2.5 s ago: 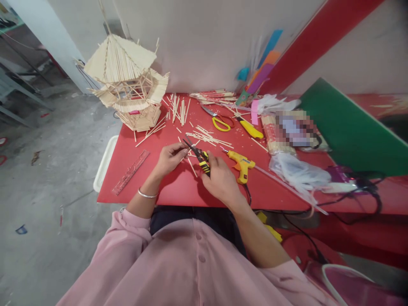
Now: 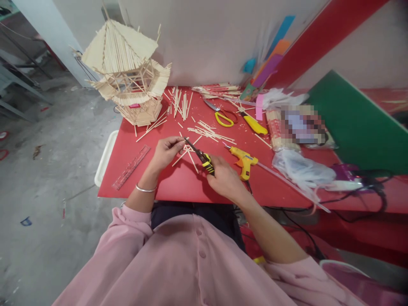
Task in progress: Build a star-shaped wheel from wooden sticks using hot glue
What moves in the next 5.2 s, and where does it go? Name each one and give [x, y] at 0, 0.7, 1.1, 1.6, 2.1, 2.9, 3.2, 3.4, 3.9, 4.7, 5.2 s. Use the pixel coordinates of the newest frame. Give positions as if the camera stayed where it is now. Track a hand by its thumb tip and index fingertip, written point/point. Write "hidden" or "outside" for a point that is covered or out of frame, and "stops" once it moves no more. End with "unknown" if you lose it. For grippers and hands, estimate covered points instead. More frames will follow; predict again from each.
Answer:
black and yellow wire cutters: [203, 158] [202, 156] [204, 157] [210, 156] [215, 157] [203, 150] [202, 150] [202, 152] [202, 157] [211, 152] [205, 156]
long wooden stick: [178, 143] [178, 143] [173, 141] [165, 145] [160, 135] [177, 132] [177, 134] [177, 136] [179, 137] [182, 139] [185, 138]
left hand: [187, 142]/[185, 147] [188, 143]/[184, 150] [184, 138]/[182, 141] [172, 139]/[176, 139] [168, 131]/[169, 134] [182, 133]/[183, 133] [185, 135]/[187, 135] [184, 136]/[186, 136] [186, 136]/[188, 140] [190, 139]/[189, 142] [195, 139]/[191, 146]
right hand: [208, 171]/[205, 157] [206, 167]/[209, 150] [208, 169]/[208, 153] [211, 168]/[213, 154] [221, 171]/[216, 158] [206, 162]/[206, 150] [206, 163]/[204, 152] [207, 164]/[204, 153] [205, 170]/[200, 169] [214, 171]/[198, 166] [211, 170]/[211, 154]

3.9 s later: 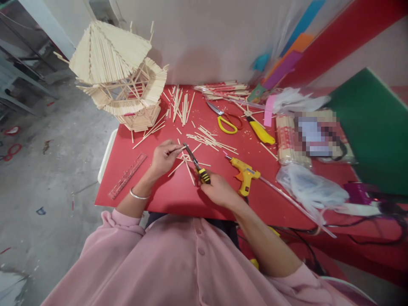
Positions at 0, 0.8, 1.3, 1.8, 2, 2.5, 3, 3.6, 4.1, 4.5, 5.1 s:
black and yellow wire cutters: [200, 169] [208, 166] [202, 167] [199, 167] [199, 168] [200, 169] [202, 174] [204, 173] [202, 179] [222, 170] [255, 146]
long wooden stick: [173, 152] [177, 152] [177, 155] [175, 158] [175, 160] [175, 162] [169, 159] [161, 152] [157, 143] stops
left hand: [182, 147]/[185, 150] [187, 150]/[187, 152] [191, 153]/[187, 158] [190, 157]/[187, 161] [191, 158]/[187, 164] [192, 160]/[184, 169] [184, 156]/[181, 163] [174, 146]/[176, 150] [189, 157]/[185, 156] [189, 160]/[184, 155] [190, 178]/[184, 179]
right hand: [202, 183]/[197, 180] [210, 186]/[195, 178] [208, 182]/[210, 163] [203, 180]/[203, 166] [205, 181]/[202, 167] [206, 180]/[204, 165] [206, 185]/[200, 173] [208, 198]/[196, 186] [205, 192]/[200, 187] [223, 182]/[219, 176] [257, 163]/[260, 162]

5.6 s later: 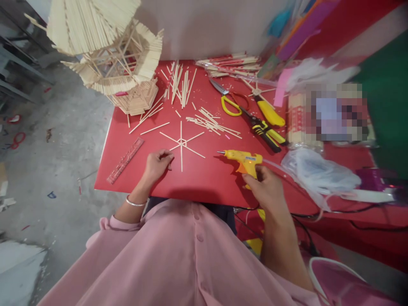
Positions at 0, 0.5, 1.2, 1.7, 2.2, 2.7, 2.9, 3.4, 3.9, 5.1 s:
yellow hot glue gun: [245, 161] [214, 136] [200, 128] stops
left hand: [173, 155]/[173, 158] [176, 144]/[173, 144] [176, 142]/[173, 147] [174, 143]/[177, 146] [174, 143]/[177, 146] [174, 145]/[175, 149] [174, 145]/[176, 150] [173, 147]/[177, 150] [174, 145]/[178, 148] [174, 141]/[176, 144]
right hand: [242, 172]/[246, 170] [211, 154]/[219, 145] [201, 140]/[208, 134] [202, 141]/[206, 136] [203, 142]/[206, 137] [203, 144]/[205, 136] [203, 144]/[204, 136] [204, 143]/[207, 137] [205, 140]/[209, 131] [204, 142]/[207, 133]

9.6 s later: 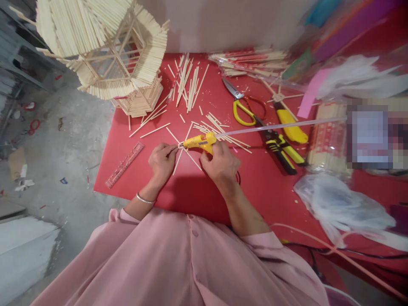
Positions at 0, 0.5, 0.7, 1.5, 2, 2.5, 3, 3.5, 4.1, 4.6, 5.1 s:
yellow hot glue gun: [203, 141] [202, 141] [202, 141] [201, 143] [202, 142] [208, 139] [263, 157] [252, 193] [240, 180] stops
star-shaped stick wheel: [182, 146] [182, 146] [182, 146] [182, 146] [182, 146] [182, 146] [183, 147] [185, 149] [181, 152] [178, 155] [178, 155]
left hand: [174, 148]/[177, 147] [174, 148]/[177, 146] [174, 148]/[177, 146] [174, 149]/[177, 147] [172, 151]/[176, 146] [167, 146]/[170, 144] [176, 156]/[176, 158] [173, 160]/[174, 161] [166, 159]/[168, 161] [160, 142]/[165, 143] [163, 138]/[167, 138]
right hand: [208, 152]/[210, 143] [206, 152]/[210, 144] [207, 153]/[209, 144] [207, 154]/[209, 146] [202, 150]/[210, 143] [202, 147]/[215, 141] [254, 166]/[263, 166] [250, 197]/[252, 204] [248, 185]/[254, 180] [229, 145]/[227, 144] [225, 128]/[223, 128]

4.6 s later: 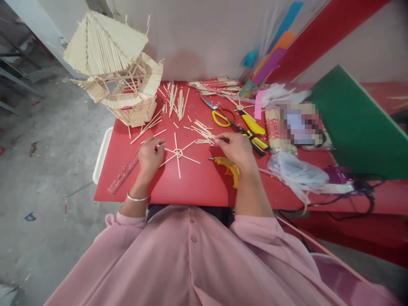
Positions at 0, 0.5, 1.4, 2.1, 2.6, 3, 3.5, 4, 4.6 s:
black and yellow wire cutters: [253, 140] [253, 140] [253, 140] [245, 135] [238, 149] [203, 169] [200, 171] [195, 167] [193, 167]
long wooden stick: [155, 136] [155, 136] [155, 136] [154, 132] [160, 158] [167, 160] [168, 161] stops
left hand: [162, 144]/[166, 145] [163, 141]/[167, 141] [151, 140]/[153, 139] [152, 134]/[155, 131] [159, 160]/[163, 162] [166, 163]/[170, 158] [170, 160]/[173, 155] [178, 162]/[177, 156] [176, 163]/[176, 159]
right hand: [217, 140]/[215, 141] [211, 130]/[209, 131] [241, 168]/[238, 164] [246, 146]/[251, 137] [224, 167]/[222, 161] [201, 186]/[197, 185] [205, 185]/[198, 169] [200, 180]/[197, 161] [198, 180]/[197, 161]

